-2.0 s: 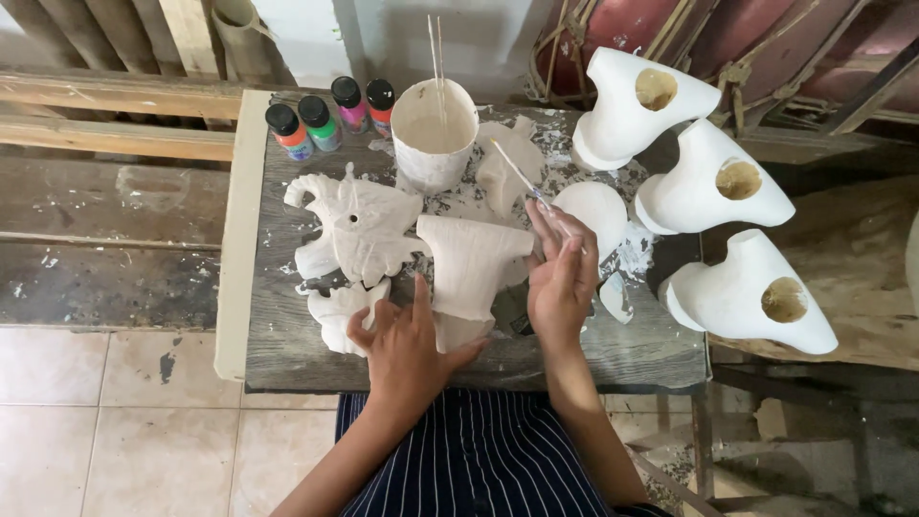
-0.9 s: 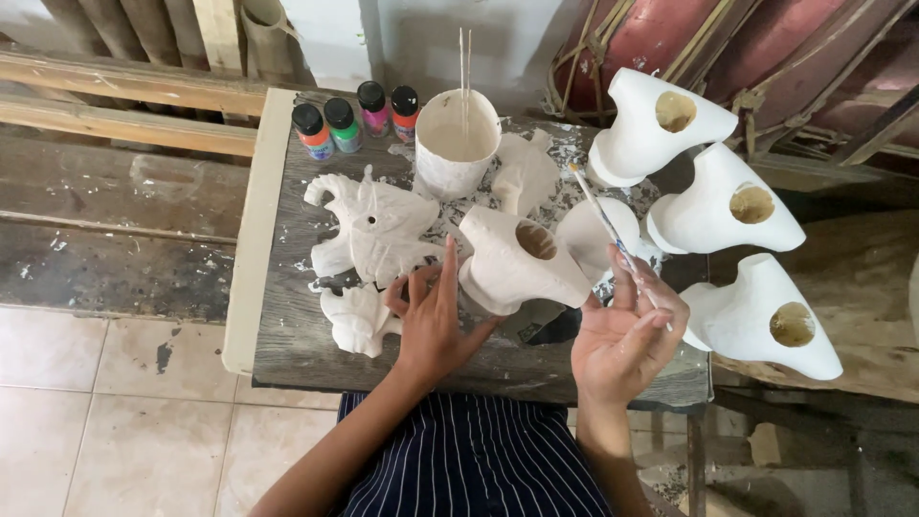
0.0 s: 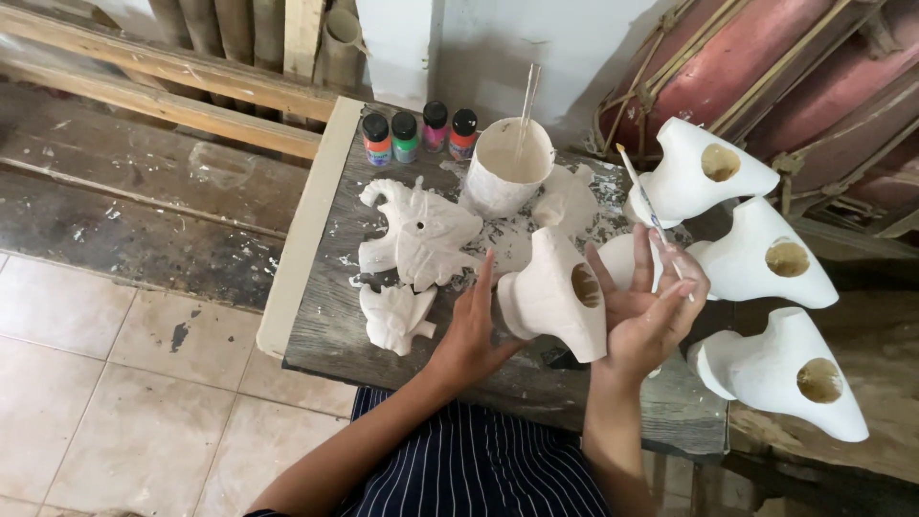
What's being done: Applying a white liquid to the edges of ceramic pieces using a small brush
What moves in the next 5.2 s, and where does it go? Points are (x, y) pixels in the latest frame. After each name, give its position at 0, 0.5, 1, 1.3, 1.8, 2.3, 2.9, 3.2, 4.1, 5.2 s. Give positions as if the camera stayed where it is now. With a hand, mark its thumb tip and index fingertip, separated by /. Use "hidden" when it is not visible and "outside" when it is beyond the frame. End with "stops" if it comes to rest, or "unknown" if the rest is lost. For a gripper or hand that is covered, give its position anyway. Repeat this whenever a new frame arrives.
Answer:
white ceramic torso piece with a round hole: (557, 294) (567, 283) (548, 287) (548, 287) (580, 280) (570, 256) (573, 264) (558, 257) (539, 252) (539, 252)
small thin paintbrush: (656, 223) (673, 236) (651, 239) (657, 247) (710, 269) (708, 265) (565, 136) (525, 141) (646, 193) (669, 268)
left hand: (524, 338)/(486, 253) (527, 334)/(531, 215) (479, 300)/(522, 215) (521, 412)/(534, 253) (576, 339)/(555, 285) (579, 264)/(559, 288) (537, 265)/(554, 260) (504, 250)/(511, 265) (513, 299)/(495, 266) (544, 283)/(527, 275)
right hand: (691, 289)/(674, 264) (702, 313)/(688, 287) (684, 310)/(672, 280) (688, 314)/(676, 277) (742, 342)/(728, 305) (760, 331)/(735, 298) (578, 123)/(570, 133) (525, 146)/(522, 158) (715, 190)/(686, 188) (727, 277)/(707, 277)

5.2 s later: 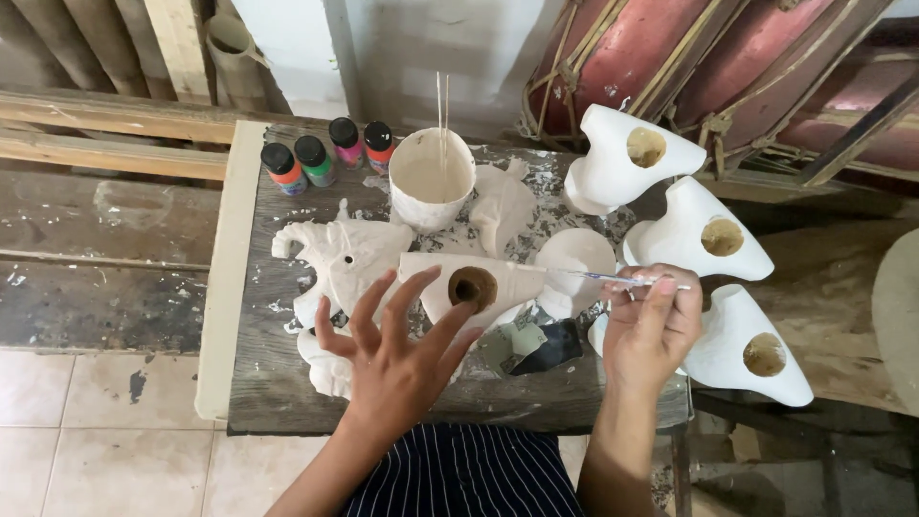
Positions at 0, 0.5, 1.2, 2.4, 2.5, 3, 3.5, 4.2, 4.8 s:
small thin paintbrush: (610, 279) (595, 296) (607, 274) (620, 291) (624, 287) (617, 278) (606, 279) (605, 289) (588, 287)
right hand: (668, 284)/(649, 283) (658, 285)/(638, 291) (674, 274)/(650, 277) (700, 277)/(673, 284) (703, 277)/(672, 284) (693, 280)/(665, 284) (682, 281)/(657, 285) (663, 279)/(639, 285) (659, 273)/(632, 283)

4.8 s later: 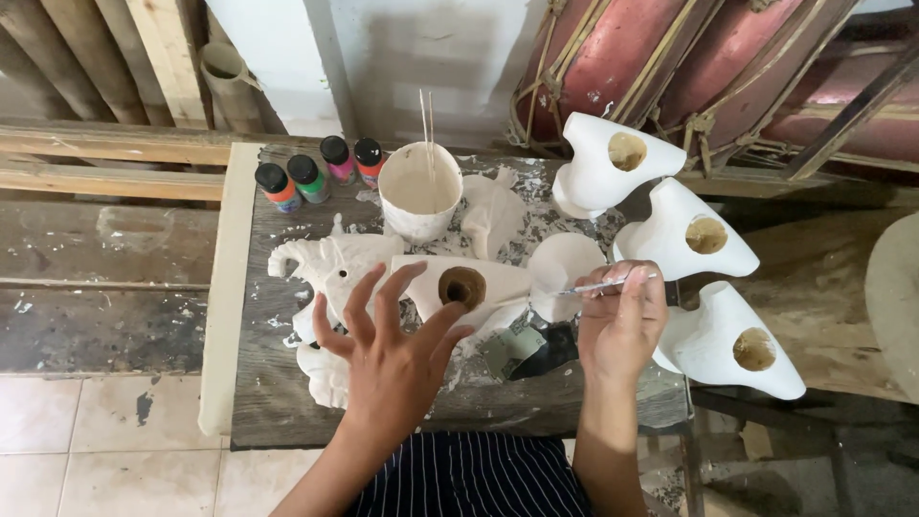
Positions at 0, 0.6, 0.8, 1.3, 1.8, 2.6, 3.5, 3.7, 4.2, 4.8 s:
small thin paintbrush: (574, 290) (565, 264) (577, 267) (589, 277) (593, 287) (419, 173) (527, 257) (517, 261) (519, 275) (526, 270)
left hand: (471, 325)/(460, 318) (469, 326)/(460, 319) (467, 322)/(458, 318) (470, 324)/(458, 317) (467, 326)/(457, 317) (425, 341)/(403, 315) (382, 328)/(388, 324) (404, 326)/(383, 307) (460, 344)/(369, 276) (462, 337)/(382, 273)
right hand: (642, 273)/(617, 284) (637, 260)/(612, 266) (641, 260)/(616, 266) (647, 266)/(622, 276) (653, 264)/(628, 273) (419, 179)/(416, 190) (594, 232)/(574, 244) (580, 245)/(559, 253) (579, 254)/(559, 266) (591, 252)/(569, 263)

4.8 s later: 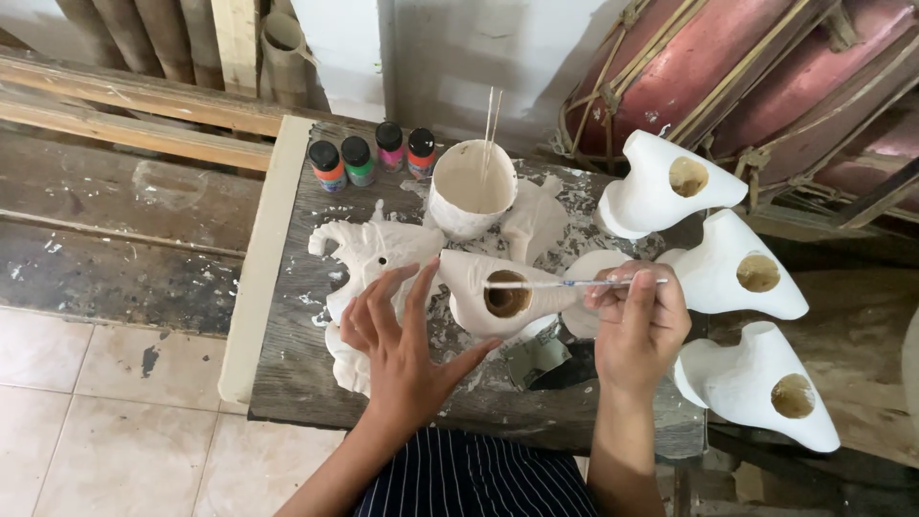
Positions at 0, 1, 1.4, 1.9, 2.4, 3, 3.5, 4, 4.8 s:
small thin paintbrush: (574, 283) (565, 275) (557, 275) (552, 271) (541, 277) (532, 260) (563, 303) (568, 313) (569, 284)
right hand: (646, 275)/(619, 283) (634, 269)/(611, 276) (626, 266)/(601, 274) (622, 259)/(593, 270) (611, 258)/(584, 271) (602, 255)/(573, 260) (633, 308)/(611, 305) (638, 302)/(610, 308) (643, 269)/(612, 286)

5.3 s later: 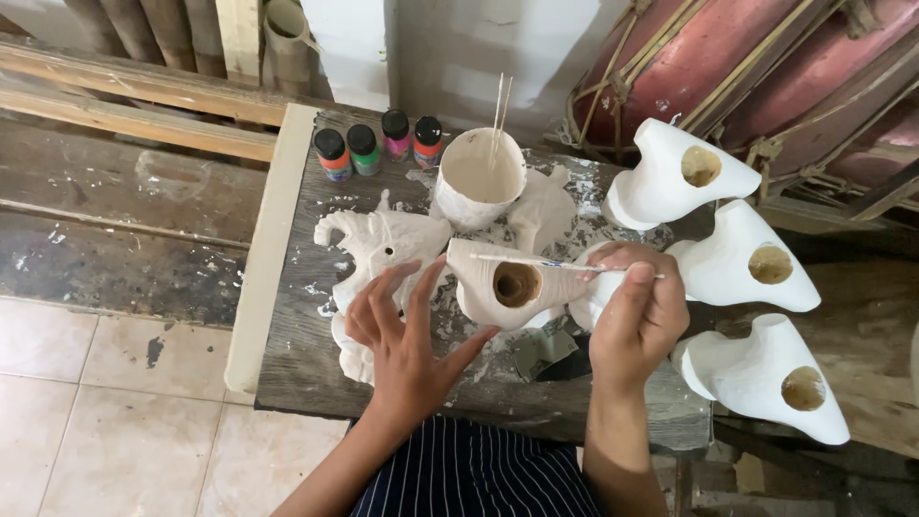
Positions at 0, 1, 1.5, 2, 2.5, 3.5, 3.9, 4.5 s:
small thin paintbrush: (564, 266) (552, 287) (582, 258) (495, 159) (608, 196) (619, 268) (597, 280) (631, 309)
left hand: (496, 329)/(440, 267) (498, 328)/(441, 266) (496, 332)/(435, 267) (494, 335)/(429, 275) (538, 340)/(516, 309) (524, 315)/(520, 301) stops
right hand: (640, 268)/(610, 269) (606, 272)/(578, 282) (659, 250)/(624, 258) (492, 164)/(488, 165) (672, 183)/(641, 188) (693, 265)/(668, 267) (672, 281)/(645, 284) (709, 314)/(681, 321)

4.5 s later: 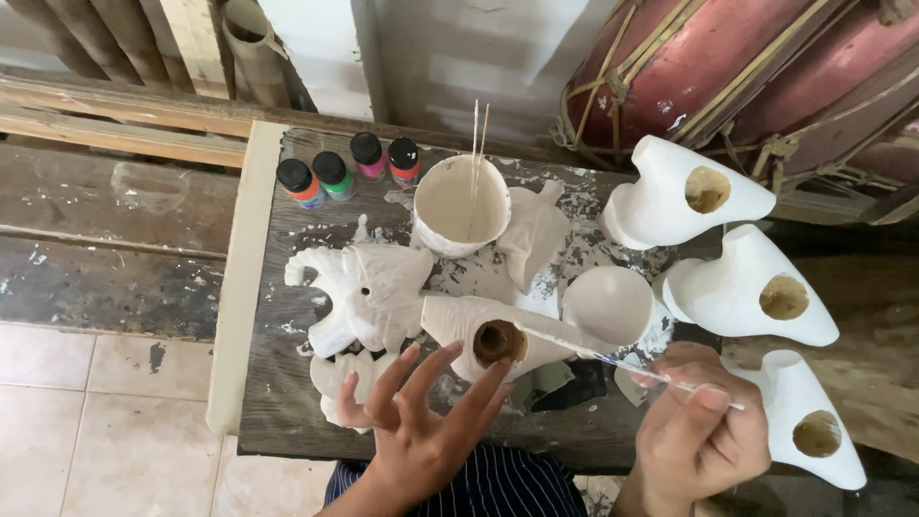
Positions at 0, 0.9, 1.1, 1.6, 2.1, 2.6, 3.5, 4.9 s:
white ceramic torso piece with a round hole: (498, 340) (483, 375) (485, 375) (481, 374) (483, 371) (483, 373) (483, 371) (487, 366)
small thin paintbrush: (626, 366) (603, 382) (595, 367) (577, 364) (567, 358) (566, 349) (557, 366) (618, 365)
left hand: (512, 378)/(505, 367) (496, 418)/(494, 423) (496, 417)/(496, 422) (497, 416)/(494, 421) (490, 405)/(492, 424) (496, 408)/(493, 424) (493, 412)/(493, 428) (500, 408)/(497, 413)
right hand: (713, 380)/(681, 381) (684, 379)/(657, 385) (682, 363)/(651, 369) (654, 360)/(636, 357) (646, 348)/(624, 356) (643, 349)/(623, 352) (627, 368)/(606, 369) (702, 382)/(673, 375)

